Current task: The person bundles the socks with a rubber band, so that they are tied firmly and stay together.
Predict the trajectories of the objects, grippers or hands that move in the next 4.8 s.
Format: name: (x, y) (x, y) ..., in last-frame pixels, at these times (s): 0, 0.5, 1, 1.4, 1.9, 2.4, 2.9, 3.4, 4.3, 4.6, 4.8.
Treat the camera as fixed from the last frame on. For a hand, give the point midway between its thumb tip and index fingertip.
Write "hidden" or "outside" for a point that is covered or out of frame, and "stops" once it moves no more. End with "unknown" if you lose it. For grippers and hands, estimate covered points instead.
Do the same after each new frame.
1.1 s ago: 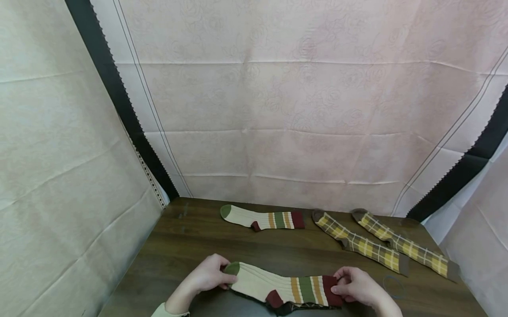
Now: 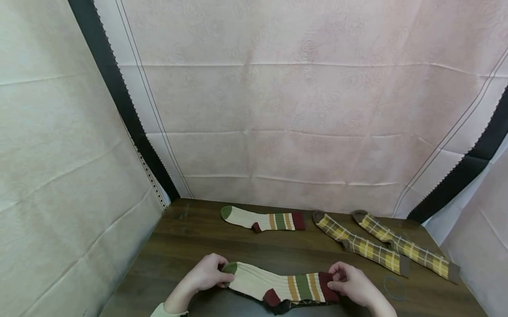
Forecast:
cream striped sock: (278, 287) (276, 288) (271, 302) stops
left hand: (232, 278) (229, 269) (217, 251) (217, 236) (219, 218) (220, 211) (222, 213) (221, 212) (221, 215) stops
right hand: (327, 279) (327, 274) (325, 258) (316, 244) (305, 232) (302, 225) (303, 224) (300, 225) stops

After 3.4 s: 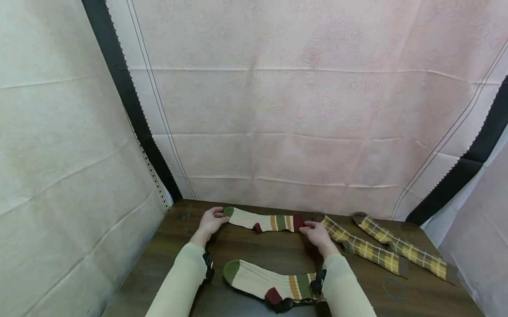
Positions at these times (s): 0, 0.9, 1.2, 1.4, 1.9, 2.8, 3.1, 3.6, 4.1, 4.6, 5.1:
cream striped sock: (264, 222) (264, 224) (263, 223) (263, 223) (263, 226) (263, 229) (264, 232) (269, 234) (274, 260) (281, 278) (280, 282)
left hand: (223, 213) (223, 216) (224, 216) (224, 217) (222, 219) (223, 219) (223, 219) (221, 217) (224, 234) (233, 249) (233, 253)
right hand: (301, 226) (300, 229) (301, 230) (302, 229) (300, 231) (299, 230) (303, 227) (316, 232) (323, 255) (333, 270) (330, 277)

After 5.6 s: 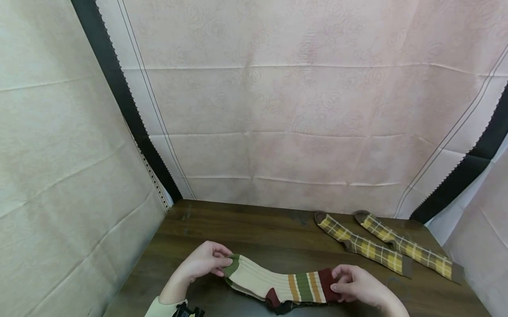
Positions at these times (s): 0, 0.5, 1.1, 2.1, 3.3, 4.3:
yellow plaid sock: (359, 245) (359, 245) (359, 245) (359, 245) (358, 244) (308, 243)
left hand: (232, 259) (230, 265) (231, 265) (233, 267) (232, 254) (242, 242)
right hand: (331, 284) (334, 287) (333, 284) (334, 279) (341, 236) (298, 248)

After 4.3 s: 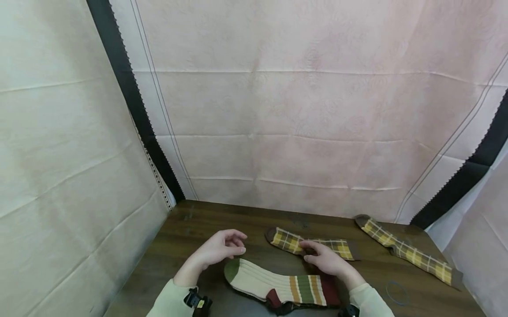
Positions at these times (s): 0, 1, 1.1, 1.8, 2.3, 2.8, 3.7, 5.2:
yellow plaid sock: (310, 246) (290, 249) stops
left hand: (244, 243) (245, 239) (244, 239) (244, 240) (244, 240) (243, 241) (244, 242) (242, 231)
right hand: (299, 250) (283, 252) (283, 252) (311, 241) (326, 245) (328, 247) (330, 252) (330, 245)

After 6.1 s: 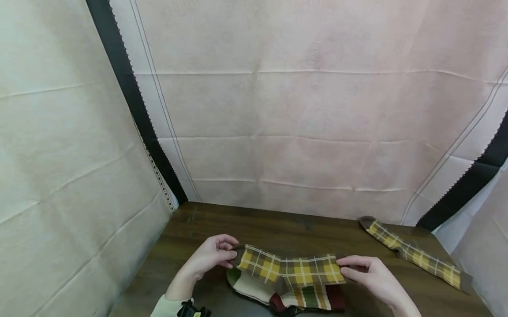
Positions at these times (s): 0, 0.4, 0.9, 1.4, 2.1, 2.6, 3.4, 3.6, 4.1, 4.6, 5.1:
yellow plaid sock: (289, 270) (289, 281) (287, 285) (285, 284) (284, 288) stops
yellow plaid sock: (411, 254) (411, 254) (411, 254) (411, 254) (411, 254) (411, 254) (411, 254) (411, 254) (411, 254) (411, 253) (388, 251)
left hand: (236, 249) (236, 257) (235, 263) (230, 261) (232, 267) (231, 272) (225, 261) (227, 257) (228, 247) stops
right hand: (337, 265) (339, 278) (336, 284) (334, 287) (331, 291) (330, 293) (344, 264) (358, 250) (387, 237) (388, 242) (368, 250)

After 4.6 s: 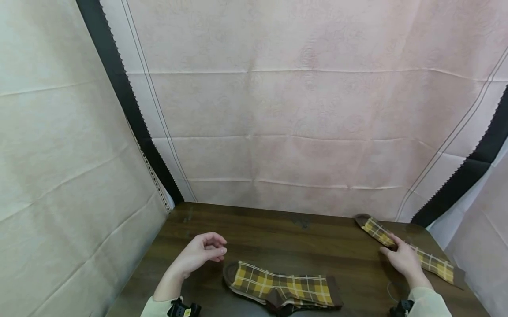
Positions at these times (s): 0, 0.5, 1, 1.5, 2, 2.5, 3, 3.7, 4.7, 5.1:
yellow plaid sock: (406, 249) (383, 248) (348, 252) (323, 253) (310, 253) (310, 254) (308, 254) (306, 256) (297, 263) (291, 269)
left hand: (224, 247) (227, 248) (232, 250) (242, 243) (252, 236) (263, 240) (266, 240) (262, 237) (246, 237) (240, 244)
right hand: (383, 239) (364, 247) (332, 253) (310, 257) (303, 250) (348, 248) (346, 252) (346, 246) (347, 254) (342, 262)

